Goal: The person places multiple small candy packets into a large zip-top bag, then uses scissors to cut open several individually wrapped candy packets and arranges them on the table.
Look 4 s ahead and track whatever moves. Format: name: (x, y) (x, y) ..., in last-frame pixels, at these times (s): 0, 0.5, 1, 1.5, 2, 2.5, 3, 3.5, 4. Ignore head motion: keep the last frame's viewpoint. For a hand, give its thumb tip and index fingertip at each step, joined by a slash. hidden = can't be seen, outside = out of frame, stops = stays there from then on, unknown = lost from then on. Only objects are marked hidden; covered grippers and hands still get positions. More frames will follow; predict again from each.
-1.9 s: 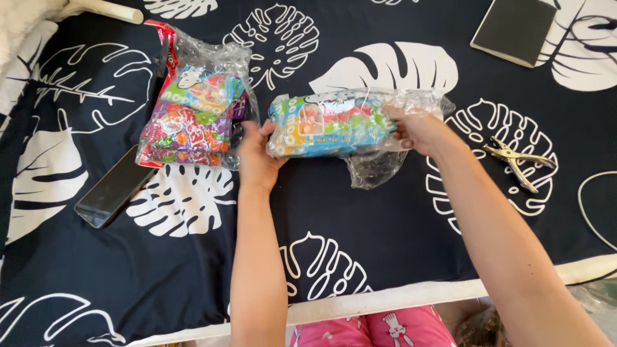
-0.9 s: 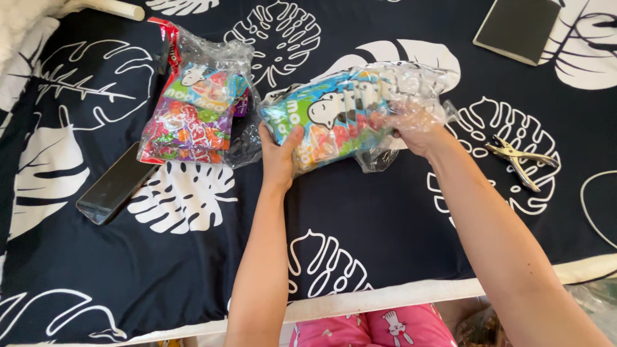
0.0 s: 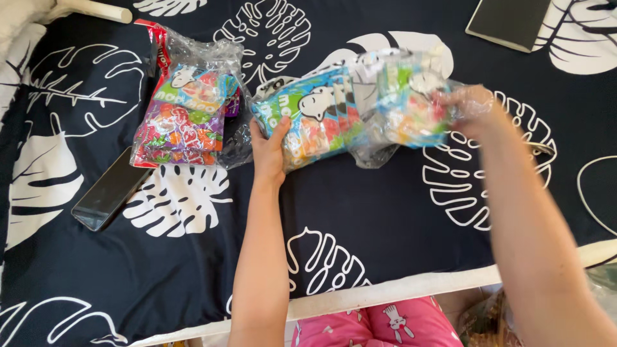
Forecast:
clear plastic bag of blue candy packets: (328, 111) (329, 106) (333, 105) (333, 116) (344, 112) (434, 36) (451, 26) stops
metal hole punch: (538, 149) (538, 149) (538, 149) (538, 149) (538, 149) (538, 149) (538, 149) (535, 133) (406, 65)
bunch of blue candy packets: (413, 104) (467, 121) (515, 88) stops
bunch of blue candy packets: hidden hidden hidden hidden (449, 116) (467, 117) (484, 97) (466, 101) (466, 101)
blue Moo Moo candy packet: hidden hidden hidden hidden hidden hidden hidden (419, 99) (349, 120)
left hand: (286, 120)/(270, 108) (274, 118)/(262, 109) (278, 123)/(267, 108) (287, 124)/(273, 108) (299, 114)/(281, 102) (416, 55)/(373, 61) (464, 90)/(439, 80) (399, 106)/(393, 98) (325, 115)/(328, 110)
right hand: (440, 97)/(437, 96) (517, 94)/(516, 87) (365, 87)/(359, 74) (357, 116)/(365, 115) (468, 103)/(467, 98) (485, 116)/(496, 116) (489, 101)/(503, 108) (511, 145)/(525, 146) (386, 87)/(389, 77)

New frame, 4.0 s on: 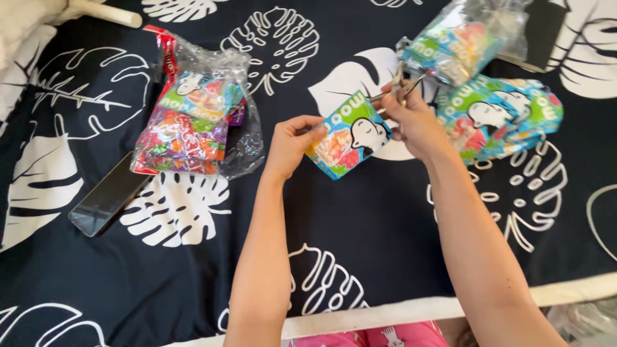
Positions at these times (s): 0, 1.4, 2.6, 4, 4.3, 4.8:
metal hole punch: (403, 87) (348, 110) (323, 123) (327, 125) (334, 128) (337, 126)
blue Moo Moo candy packet: (347, 135) (297, 93) (295, 94) (296, 92) (300, 89) (304, 89)
left hand: (323, 130)/(326, 124) (316, 120)/(284, 91) (313, 119)/(281, 93) (316, 120)/(283, 93) (319, 119)/(288, 91) (321, 122)/(290, 91)
right hand: (385, 104)/(388, 94) (357, 125)/(360, 116) (339, 134)/(348, 126) (339, 139)/(346, 128) (331, 151)/(355, 142) (335, 146)/(351, 133)

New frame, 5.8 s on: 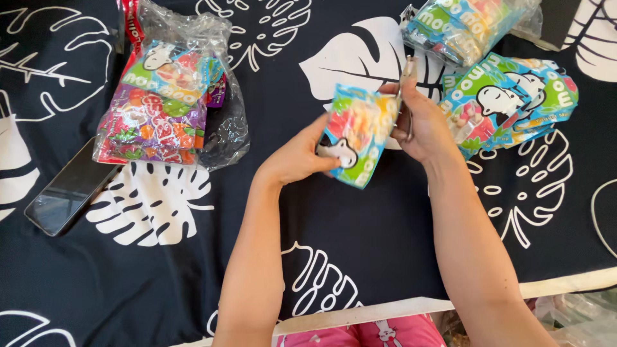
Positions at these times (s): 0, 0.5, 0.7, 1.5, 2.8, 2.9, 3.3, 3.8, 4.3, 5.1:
metal hole punch: (406, 92) (400, 94) (387, 100) (351, 117) (356, 117) (357, 117) (387, 93) (404, 87) (510, 95) (443, 91)
blue Moo Moo candy packet: (357, 133) (337, 89) (322, 84) (283, 71) (293, 73) (296, 71) (300, 80) (320, 59) (346, 52) (346, 52)
blue Moo Moo candy packet: hidden hidden hidden hidden hidden hidden hidden hidden (466, 91) (373, 106)
left hand: (340, 165)/(348, 116) (282, 95)/(306, 88) (336, 114)/(315, 83) (323, 105)/(290, 76) (330, 109)/(299, 75) (331, 108)/(300, 75) (331, 115)/(295, 81) (329, 89)/(273, 42) (438, 119)/(435, 97) (359, 129)/(355, 105)
right hand: (407, 83)/(386, 93) (385, 93)/(385, 91) (369, 101)/(369, 98) (347, 128)/(355, 115) (364, 127)/(361, 110) (370, 128)/(361, 103) (382, 109)/(385, 94) (396, 101)/(396, 90) (484, 88)/(509, 75) (439, 80)/(433, 75)

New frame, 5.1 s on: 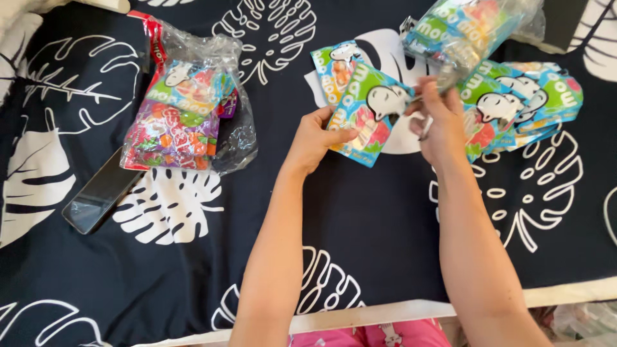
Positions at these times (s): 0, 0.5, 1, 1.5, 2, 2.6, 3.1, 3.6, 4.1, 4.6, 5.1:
metal hole punch: (434, 96) (412, 98) (386, 104) (369, 120) (364, 119) (370, 116) (361, 114) (362, 121) (358, 119) (360, 121) (363, 124)
blue Moo Moo candy packet: (368, 112) (356, 94) (326, 85) (316, 77) (314, 76) (319, 74) (301, 72) (298, 70) (298, 69) (302, 70) (310, 71)
left hand: (355, 133)/(352, 111) (303, 111)/(323, 93) (343, 113)/(317, 86) (337, 110)/(304, 77) (336, 110)/(305, 78) (331, 110)/(309, 78) (328, 108)/(292, 74) (328, 108)/(294, 77) (328, 108)/(296, 77) (332, 106)/(297, 76) (334, 110)/(303, 78)
right hand: (429, 85)/(425, 82) (392, 99)/(395, 95) (367, 116)/(369, 100) (361, 131)/(369, 119) (356, 130)/(366, 123) (351, 134)/(354, 121) (347, 126)/(357, 115) (345, 129)/(354, 115) (344, 129)/(355, 117) (334, 145)/(361, 145) (336, 143)/(365, 143)

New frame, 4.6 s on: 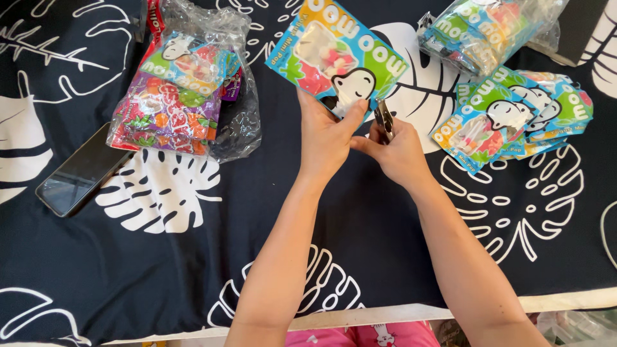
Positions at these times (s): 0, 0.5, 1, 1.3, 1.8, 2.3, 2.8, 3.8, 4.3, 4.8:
metal hole punch: (384, 119) (385, 121) (392, 118) (406, 114) (449, 98) (425, 111) (400, 110) (382, 121) (379, 124) (390, 125)
blue Moo Moo candy packet: (336, 58) (348, 59) (351, 63) (355, 65) (392, 144) (369, 87) (332, 73) (339, 72) (342, 69) (352, 76)
left hand: (363, 101)/(328, 64) (364, 104)/(334, 66) (366, 109)/(338, 71) (367, 112)/(340, 74) (350, 159)/(361, 121) (364, 104)/(368, 90) (351, 98)/(331, 72) (358, 102)/(337, 77) (358, 104)/(338, 80) (366, 107)/(356, 87)
right hand: (354, 141)/(382, 143) (354, 138)/(385, 141) (389, 127)/(392, 115) (403, 123)/(414, 117) (417, 112)/(415, 110) (401, 104)/(405, 102) (387, 123)/(400, 120) (371, 132)/(387, 127) (361, 148)/(391, 148) (393, 135)/(393, 121)

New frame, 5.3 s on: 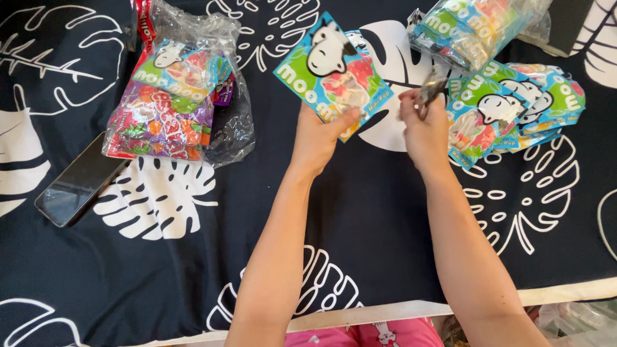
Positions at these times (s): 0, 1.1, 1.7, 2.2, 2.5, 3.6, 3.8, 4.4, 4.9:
metal hole punch: (429, 92) (512, 76) (535, 84) (409, 101) (405, 95) (376, 108) (376, 108) (380, 111) (384, 113)
blue Moo Moo candy packet: (334, 75) (358, 61) (370, 78) (370, 78) (370, 78) hidden hidden hidden hidden
blue Moo Moo candy packet: hidden (468, 118) (442, 99) (361, 66) (326, 53) (329, 51) (329, 51) (336, 56) (338, 54)
left hand: (358, 111)/(345, 88) (390, 99)/(354, 44) (406, 123)/(364, 88) (379, 104)/(371, 93) (346, 88)/(335, 74) (345, 88)/(333, 65) (346, 87)/(334, 65) (350, 89)/(341, 68) (352, 93)/(341, 72)
right hand: (401, 101)/(401, 100) (491, 99)/(520, 81) (483, 83)/(496, 90) (389, 103)/(386, 104) (383, 108)/(390, 98) (363, 118)/(372, 111) (363, 118)/(371, 111) (352, 135)/(387, 135) (373, 127)/(381, 121)

